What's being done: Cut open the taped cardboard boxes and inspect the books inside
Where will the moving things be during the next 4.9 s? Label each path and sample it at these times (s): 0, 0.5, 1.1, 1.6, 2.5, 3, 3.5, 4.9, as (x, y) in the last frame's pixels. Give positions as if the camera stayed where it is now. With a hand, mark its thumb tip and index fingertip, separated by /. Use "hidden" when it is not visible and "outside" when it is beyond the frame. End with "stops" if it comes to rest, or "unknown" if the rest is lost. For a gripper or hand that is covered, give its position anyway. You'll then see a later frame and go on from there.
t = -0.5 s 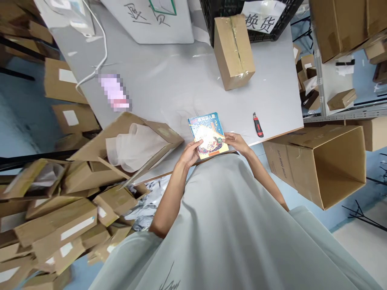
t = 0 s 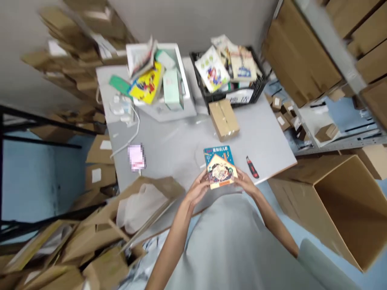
blue children's book: (220, 166) (238, 141) (246, 100) (241, 63) stops
open cardboard box with white foam wrap: (142, 208) (142, 208) (142, 208) (142, 208) (142, 208) (155, 190) (26, 286) outside
left hand: (214, 182)/(214, 167) (234, 146)/(230, 144) (247, 106)/(240, 104) (235, 87)/(229, 84) (166, 217)/(164, 215) unknown
right hand: (230, 178)/(228, 169) (253, 145)/(248, 143) (269, 107)/(261, 103) (251, 86)/(250, 84) (204, 189)/(201, 186) (158, 199)/(162, 195) outside outside/(151, 261)

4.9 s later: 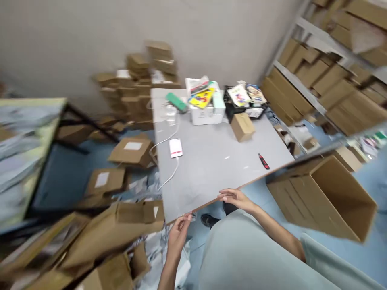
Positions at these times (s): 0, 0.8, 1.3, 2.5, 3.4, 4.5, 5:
small taped cardboard box with white label: hidden hidden (285, 183) (285, 183) (285, 181) (269, 181) (275, 188)
left hand: (191, 216)/(188, 222) (305, 202)/(293, 204) (327, 194)/(320, 193) (310, 189)/(307, 189) (299, 188)/(300, 182) (284, 192)/(287, 189) (289, 192)/(292, 188)
right hand: (222, 199)/(218, 193) (328, 212)/(321, 205) (339, 202)/(336, 198) (322, 203)/(319, 203) (313, 197)/(320, 204) (301, 197)/(311, 207) (303, 199)/(312, 208)

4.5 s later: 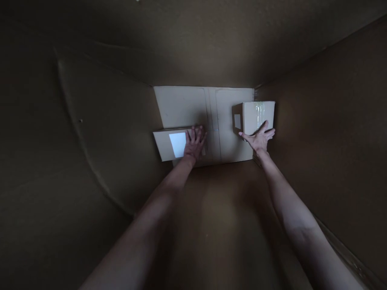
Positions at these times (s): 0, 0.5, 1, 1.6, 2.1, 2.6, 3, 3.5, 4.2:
small taped cardboard box with white label: (178, 143) (196, 149) (218, 193) hidden hidden outside outside outside hidden
taller small taped cardboard box: (254, 118) (253, 124) (322, 196) hidden hidden hidden outside outside outside
left hand: (209, 155)/(208, 133) (210, 168)/(208, 138) unknown
right hand: (238, 133)/(268, 122) (244, 140)/(271, 129) outside unknown

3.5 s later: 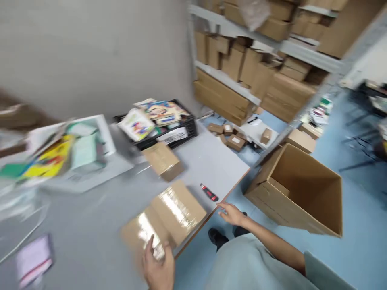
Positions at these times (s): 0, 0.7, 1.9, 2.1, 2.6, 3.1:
left hand: (166, 241)/(150, 235) (323, 223)/(317, 225) (372, 184)/(370, 186) (359, 168)/(358, 171) (342, 151)/(337, 153) unknown
right hand: (219, 214)/(214, 207) (344, 245)/(334, 236) (386, 191)/(377, 190) (378, 174)/(369, 173) (353, 141)/(346, 143) (326, 125)/(319, 127)

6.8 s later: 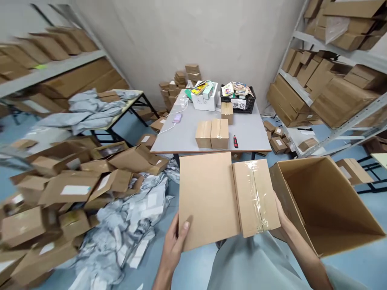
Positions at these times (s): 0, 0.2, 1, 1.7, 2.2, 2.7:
large taped cardboard box: (207, 197) (203, 174) (188, 118) (184, 122) (182, 124) (190, 113)
medium taped cardboard box with white label: (256, 197) (244, 180) (208, 111) (207, 118) (222, 125) (234, 122)
left hand: (188, 220)/(187, 209) (184, 188)/(185, 182) (177, 124)/(180, 130) unknown
right hand: (266, 188)/(261, 197) (256, 177)/(251, 185) (217, 115)/(217, 120) (217, 122)/(221, 127) (233, 128)/(232, 133) (244, 131)/(242, 136)

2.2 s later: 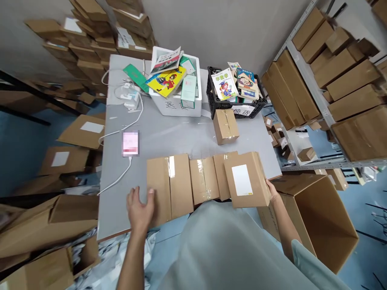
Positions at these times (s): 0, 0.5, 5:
large taped cardboard box: (170, 188) (192, 177) (185, 131)
medium taped cardboard box with white label: (247, 180) (266, 171) (252, 130)
oblong taped cardboard box: (226, 126) (226, 126) (258, 127)
left hand: (152, 188)/(140, 185) (256, 179)/(244, 165) (184, 140)/(171, 137)
right hand: (261, 178)/(257, 182) (272, 177)/(265, 178) (255, 136)/(262, 129)

